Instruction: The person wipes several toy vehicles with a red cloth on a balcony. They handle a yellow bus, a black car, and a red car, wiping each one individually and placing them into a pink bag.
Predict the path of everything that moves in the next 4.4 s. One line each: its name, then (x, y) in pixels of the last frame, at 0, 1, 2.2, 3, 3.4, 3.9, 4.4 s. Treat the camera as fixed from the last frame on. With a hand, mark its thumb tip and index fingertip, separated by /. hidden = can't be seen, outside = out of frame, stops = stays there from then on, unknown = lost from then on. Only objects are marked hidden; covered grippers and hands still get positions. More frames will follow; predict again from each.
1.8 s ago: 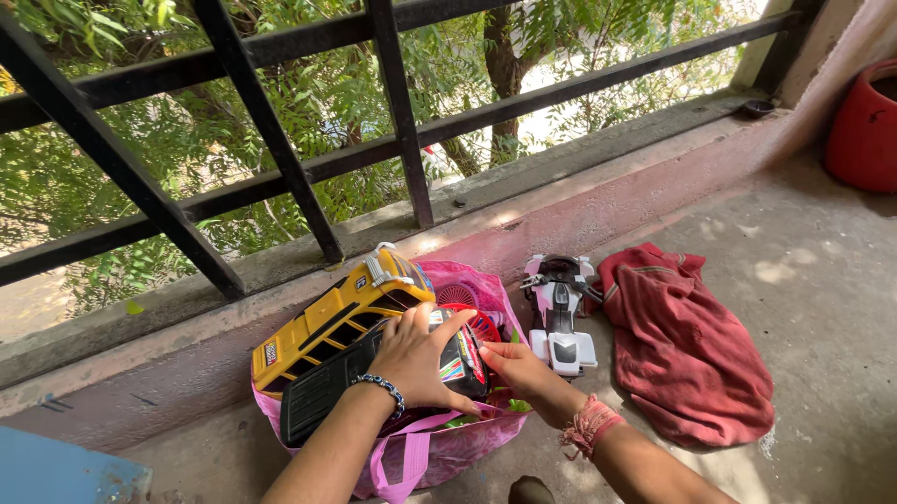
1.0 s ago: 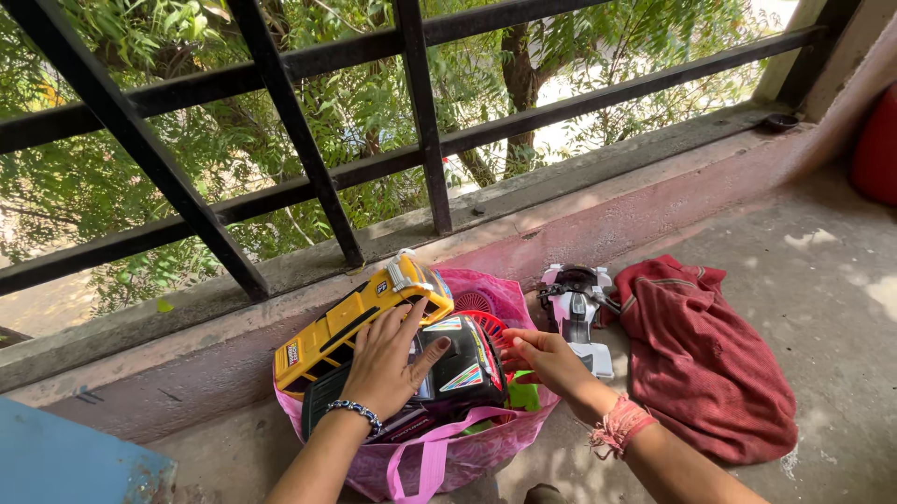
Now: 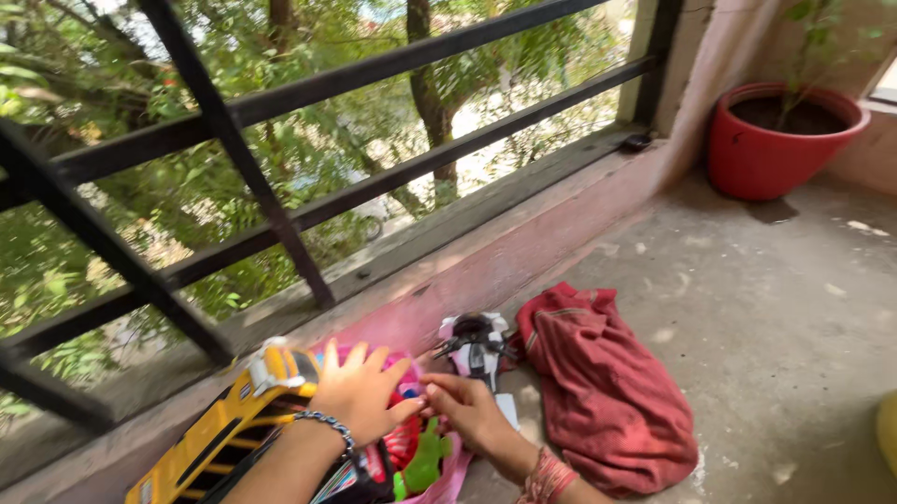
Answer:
red cloth: (605, 389) (610, 360) (718, 379) (642, 342) (635, 352) (566, 332) (595, 324)
red toy jeep with black roof: hidden hidden (572, 310) (576, 315) (523, 327) (541, 307) (532, 317)
left hand: (416, 408)/(403, 364) (506, 349)/(492, 298) (589, 332)/(556, 288) (564, 281)/(584, 304) (513, 295)/(528, 310) (539, 312)/(552, 310) (528, 322)/(539, 334)
right hand: (431, 390)/(419, 382) (542, 387)/(557, 332) (762, 381)/(752, 382) (648, 370)/(655, 335) (613, 382)/(644, 341) (568, 305)/(576, 290) (572, 323)/(587, 302)

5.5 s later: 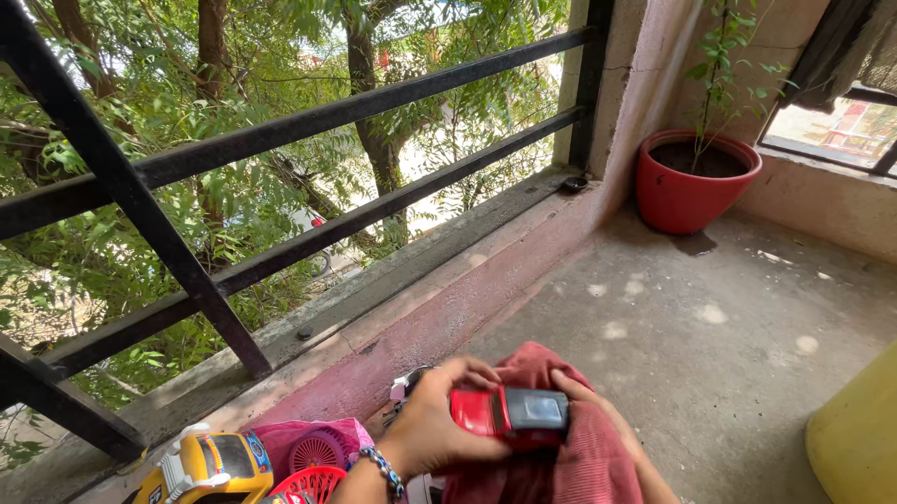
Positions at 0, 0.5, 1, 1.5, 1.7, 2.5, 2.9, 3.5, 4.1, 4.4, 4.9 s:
red cloth: (561, 445) (582, 422) (475, 353) (493, 355) (511, 368) (511, 420) (542, 400) (566, 451) stops
red toy jeep with black roof: (507, 414) (473, 381) (449, 391) (452, 384) (453, 381) (456, 371) (465, 339) (476, 354) (480, 383) (480, 387) (447, 364)
left hand: (506, 441)/(499, 380) (466, 349)/(481, 351) (435, 343)/(448, 339) (438, 373)/(452, 369) (429, 359)/(453, 354) (440, 335)/(459, 351) (426, 299)/(476, 318) (457, 329)/(479, 345) (470, 344)/(493, 370) (477, 360)/(464, 345) (425, 334)/(453, 352)
right hand: (554, 373)/(530, 378) (494, 438)/(502, 402) (477, 401)/(485, 374) (461, 392)/(473, 371) (440, 408)/(454, 375) (497, 343)/(487, 330) (514, 413)/(525, 385) (543, 395)/(539, 384) (500, 371)/(499, 369) (498, 385)/(492, 381) (500, 376)/(502, 365)

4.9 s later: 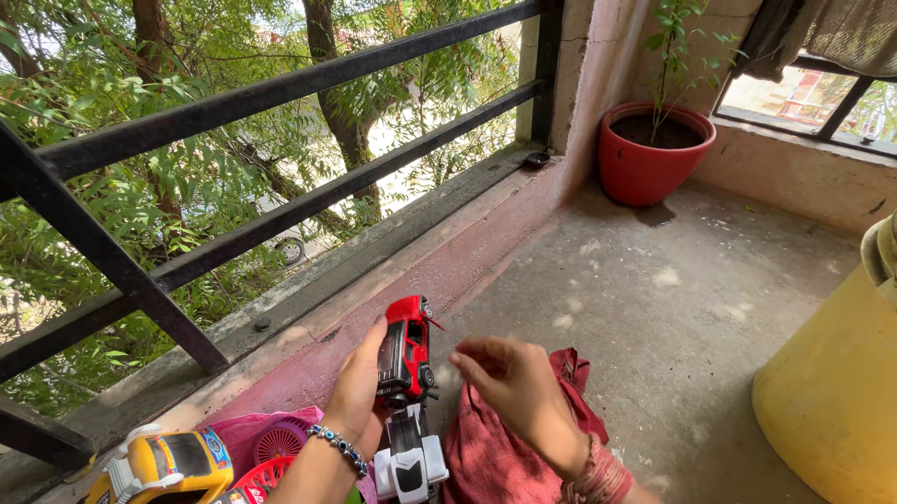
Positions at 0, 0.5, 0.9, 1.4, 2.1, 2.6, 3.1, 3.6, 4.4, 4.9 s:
red cloth: (513, 441) (513, 441) (513, 441) (513, 441) (513, 441) (513, 441) (522, 412) (537, 295) (490, 384) (440, 411)
red toy jeep with black roof: (405, 351) (439, 337) (457, 339) (449, 351) (433, 377) (411, 362) (400, 354) (402, 351) (427, 336) (440, 328)
left hand: (381, 322)/(412, 338) (416, 337)/(426, 321) (429, 347)/(411, 326) (432, 355)/(406, 334) (357, 339)/(377, 342) (368, 345)/(381, 352) (353, 347)/(365, 344) (372, 345)/(382, 350) (372, 320)/(396, 322) (394, 320)/(403, 320)
right hand: (458, 360)/(462, 348) (456, 345)/(441, 333) (494, 332)/(470, 338) (478, 346)/(462, 335) (464, 358)/(444, 370) (479, 360)/(485, 351) (521, 454)/(535, 432) (464, 351)/(474, 331) (513, 383)/(504, 341) (458, 409)/(442, 364)

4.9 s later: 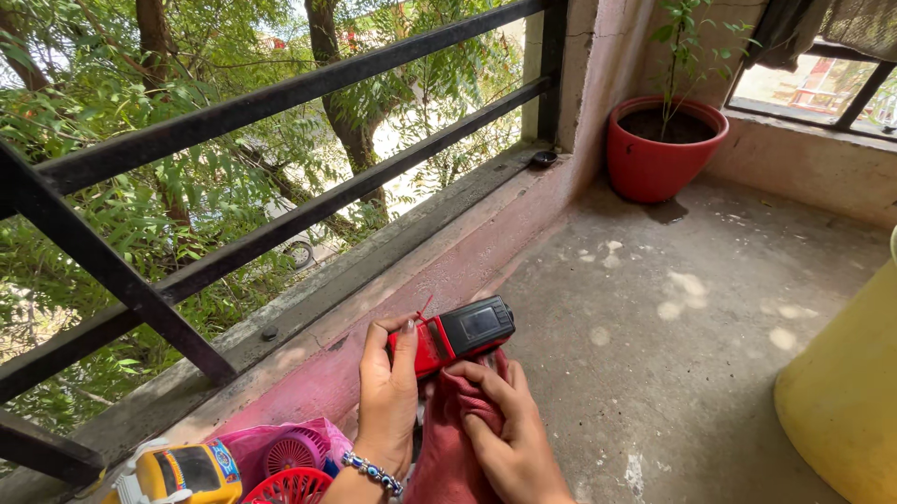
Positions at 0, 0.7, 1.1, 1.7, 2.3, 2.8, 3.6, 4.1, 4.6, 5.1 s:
red cloth: (455, 434) (515, 396) (487, 430) (499, 430) (508, 427) (517, 407) (493, 447) (512, 450) (503, 451) (498, 457)
red toy jeep with black roof: (451, 336) (441, 340) (432, 335) (405, 333) (421, 350) (441, 340) (456, 352) (471, 362) stops
left hand: (405, 328)/(413, 328) (394, 333)/(405, 338) (405, 336)/(405, 335) (372, 337)/(376, 335) (381, 349)/(383, 349) (391, 339)/(405, 337) (399, 347)/(415, 342) (434, 369)/(450, 352) (440, 377)/(453, 348) (443, 374)/(464, 343)
right hand: (472, 420)/(454, 373) (463, 407)/(447, 351) (459, 402)/(449, 341) (494, 409)/(477, 357) (480, 405)/(465, 376) (479, 401)/(455, 348) (506, 388)/(493, 358) (500, 360)/(502, 376) (478, 386)/(494, 350) (484, 377)/(494, 350)

